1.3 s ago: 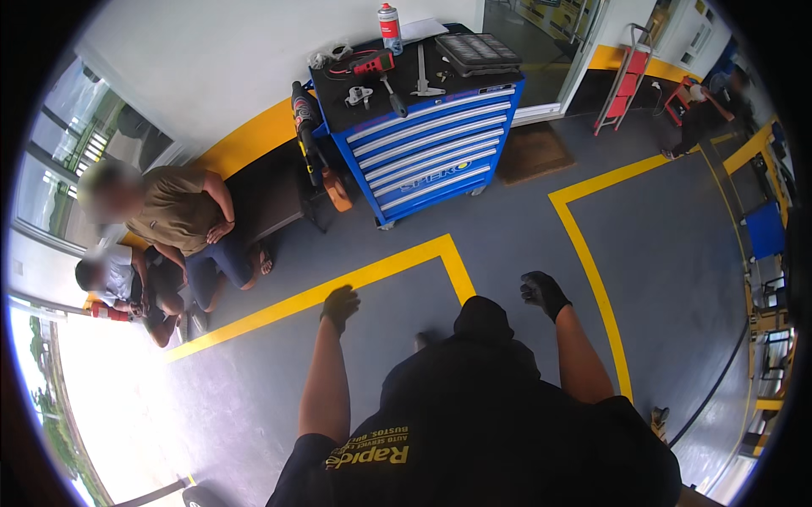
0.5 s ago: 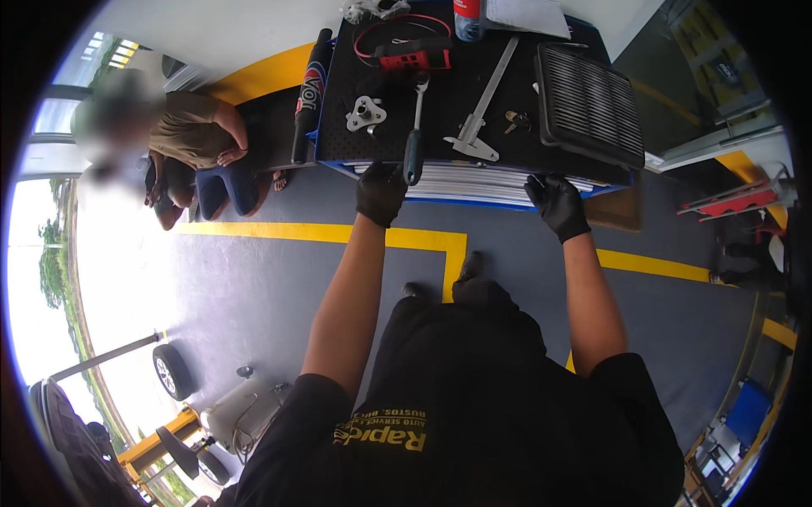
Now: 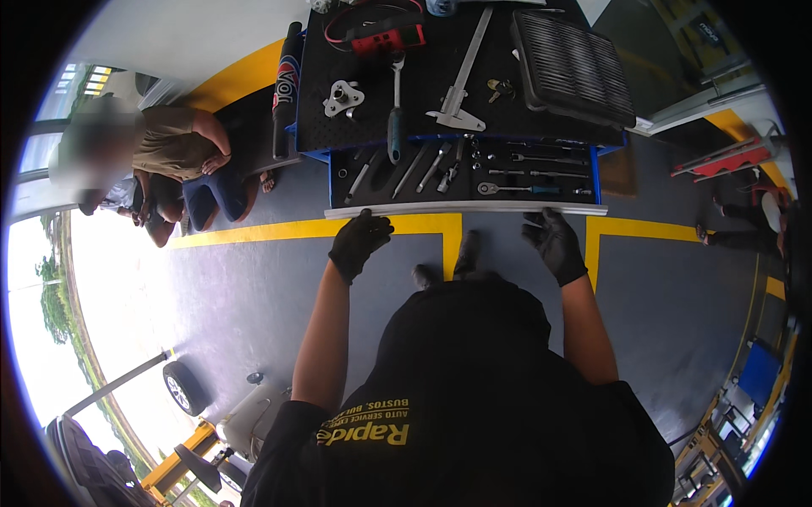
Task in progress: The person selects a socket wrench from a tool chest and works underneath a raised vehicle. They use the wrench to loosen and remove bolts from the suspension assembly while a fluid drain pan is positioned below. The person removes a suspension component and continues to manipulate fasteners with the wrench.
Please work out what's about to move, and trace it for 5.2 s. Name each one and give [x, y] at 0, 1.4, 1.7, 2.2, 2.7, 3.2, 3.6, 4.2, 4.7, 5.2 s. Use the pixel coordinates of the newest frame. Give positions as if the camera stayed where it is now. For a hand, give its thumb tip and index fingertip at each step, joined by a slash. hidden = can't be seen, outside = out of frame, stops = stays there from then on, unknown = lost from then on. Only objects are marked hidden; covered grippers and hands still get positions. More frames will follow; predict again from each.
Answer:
blue drawer of sockets and extensions: [464, 180] [461, 130] stops
blue drawer of spanners: hidden [457, 187] [464, 208] [460, 225] stops
left hand: [380, 227]/[381, 219] [392, 233]/[395, 227] [381, 255]/[382, 255] [378, 272]/[382, 267] [389, 276]/[383, 277] [384, 277]/[374, 281] [378, 273]/[365, 277] [377, 269]/[365, 272] [370, 186]/[360, 181] [372, 195]/[365, 181]
right hand: [549, 208]/[539, 207] [532, 230]/[525, 240] [529, 268]/[522, 280] [539, 285]/[532, 296] [545, 277]/[541, 290] [552, 274]/[546, 288] [553, 277]/[546, 291] stops

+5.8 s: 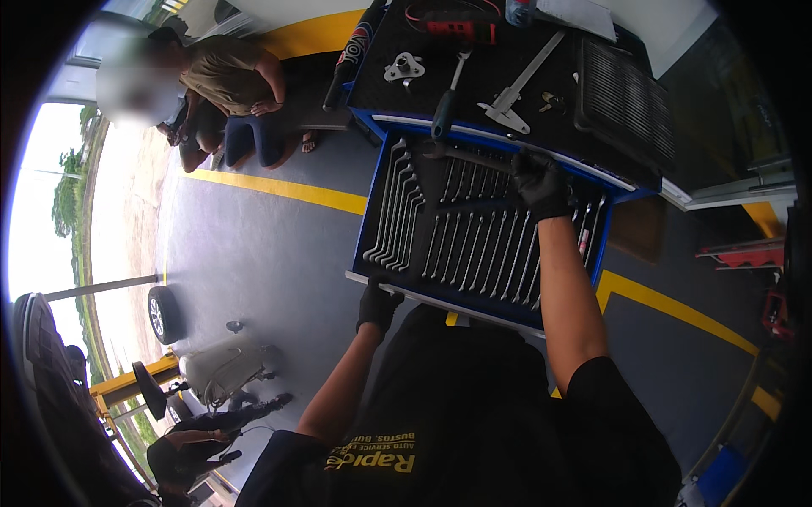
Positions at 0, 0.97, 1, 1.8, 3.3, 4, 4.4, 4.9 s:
ratchet wrench with dark grip: [449, 98] [449, 98] [449, 98] [449, 98] [450, 78] [462, 126] [334, 294] [281, 441]
blue drawer of sockets and extensions: [497, 139] [468, 236] [469, 239] [454, 179] stops
blue drawer of spanners: [480, 231] hidden hidden hidden hidden hidden [453, 199] [453, 199]
chrome socket: hidden hidden hidden hidden hidden hidden [282, 294] [267, 446]
left hand: [396, 294]/[385, 279] [378, 236]/[374, 235] [377, 239]/[374, 239] [292, 292]/[297, 281] [412, 306]/[418, 316] [412, 253]/[417, 249] [269, 302]/[280, 283] [262, 448]/[264, 440]
right hand: [538, 153]/[533, 148] [509, 313]/[506, 327] [506, 292]/[503, 304] [409, 149]/[402, 132] [371, 99]/[387, 93] [451, 105]/[435, 94] [293, 302]/[306, 309] [260, 449]/[278, 451]

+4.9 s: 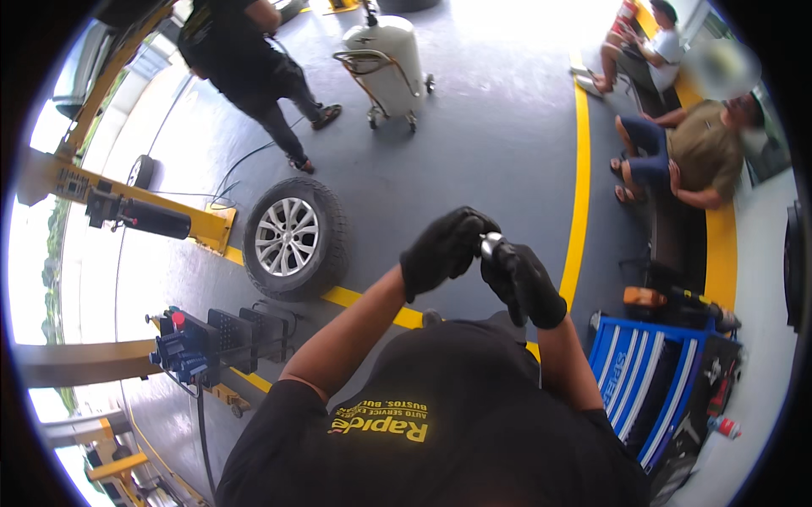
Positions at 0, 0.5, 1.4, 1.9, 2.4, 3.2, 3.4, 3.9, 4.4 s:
ratchet wrench with dark grip: [505, 274] [383, 136] [225, 61] [220, 33] [201, 12] outside outside outside outside
chrome socket: [483, 240] [352, 124] hidden hidden [216, 1] hidden hidden hidden hidden
left hand: [479, 231]/[491, 235] [346, 121]/[354, 122] [215, 68]/[225, 65] [213, 40]/[221, 38] outside outside outside outside outside
right hand: [506, 247]/[497, 274] [372, 120]/[371, 129] [229, 65]/[228, 61] [224, 38]/[224, 38] [219, 9]/[217, 13] outside outside outside outside

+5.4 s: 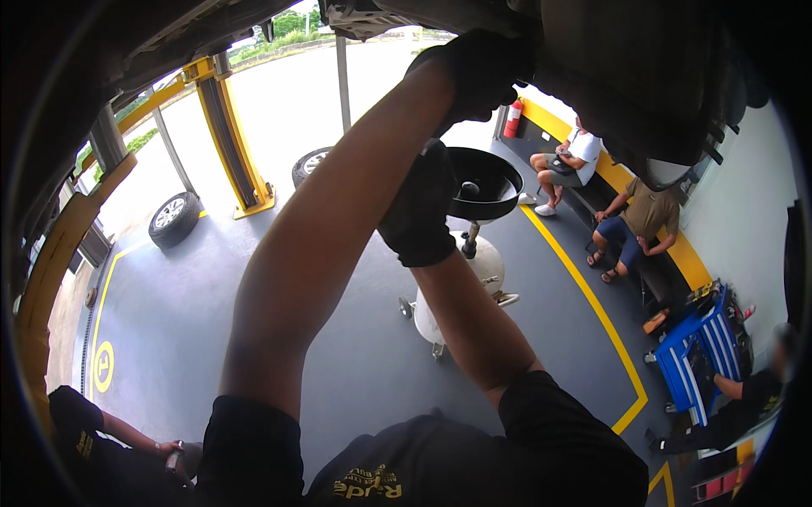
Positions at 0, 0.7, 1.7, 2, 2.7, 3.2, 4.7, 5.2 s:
ratchet wrench with dark grip: [429, 146] [435, 155] [480, 369] [477, 379] [473, 390] stops
chrome socket: hidden hidden [487, 338] [485, 343] [482, 356] [476, 355] stops
left hand: [523, 81]/[521, 85] [469, 78]/[471, 66] [531, 82]/[531, 74] [543, 94]/[533, 74] [490, 54]/[541, 61] [471, 47]/[513, 38] [486, 56]/[526, 48] [494, 52]/[527, 34]
right hand: [433, 160]/[410, 160] [423, 164]/[409, 172] [468, 385]/[464, 385] [466, 389]/[462, 388] [462, 399]/[459, 399] [458, 400]/[454, 400] stops

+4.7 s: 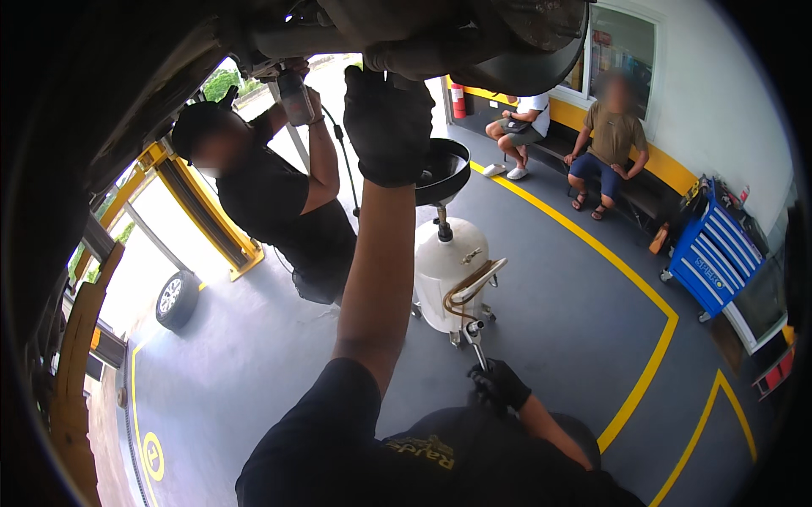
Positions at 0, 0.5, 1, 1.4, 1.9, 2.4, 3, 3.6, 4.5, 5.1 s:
ratchet wrench with dark grip: [482, 361] [479, 363] [477, 366] [475, 365] [438, 357] [398, 359] [404, 310] [570, 36] outside outside
chrome socket: [476, 327] [472, 329] [471, 334] [472, 330] [422, 330] [374, 338] [399, 291] [592, 3] outside outside
left hand: [348, 63]/[379, 40] [350, 58]/[377, 27] [337, 49]/[367, 21] [376, 61]/[398, 55] [136, 269]/[133, 247] [65, 318]/[63, 325] [168, 269]/[183, 258] [394, 53]/[380, 3] [411, 55]/[404, 21] [395, 54]/[386, 31]
right hand: [476, 376]/[472, 376] [474, 378]/[469, 378] [470, 382]/[467, 382] [468, 380]/[464, 381] [439, 371]/[436, 374] [405, 374]/[403, 378] [401, 325]/[395, 326] [507, 107]/[499, 53] outside [435, 37]/outside

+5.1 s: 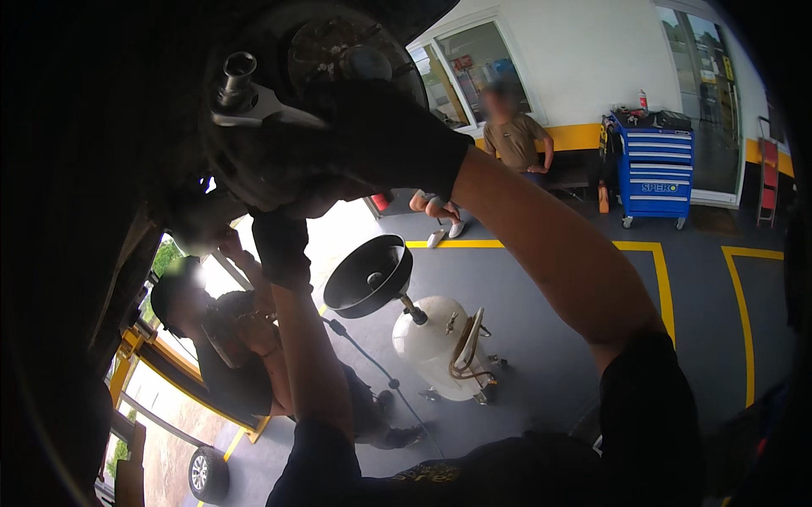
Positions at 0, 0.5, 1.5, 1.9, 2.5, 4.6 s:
ratchet wrench with dark grip: [304, 118] [278, 159] [252, 186] [301, 155] [268, 158] [265, 186]
chrome socket: [239, 70] [174, 177] [164, 252] [240, 146] [195, 175] [189, 235]
left hand: [297, 193]/[283, 175] [237, 218]/[265, 191] [306, 206]/[287, 181] [319, 202]/[306, 187] [308, 176]/[313, 168] [286, 178]/[271, 159]
right hand: [316, 174]/[304, 129] [293, 177]/[282, 119] [266, 194]/[272, 149] [296, 179]/[273, 137] [275, 174]/[295, 119] [262, 195]/[275, 135]

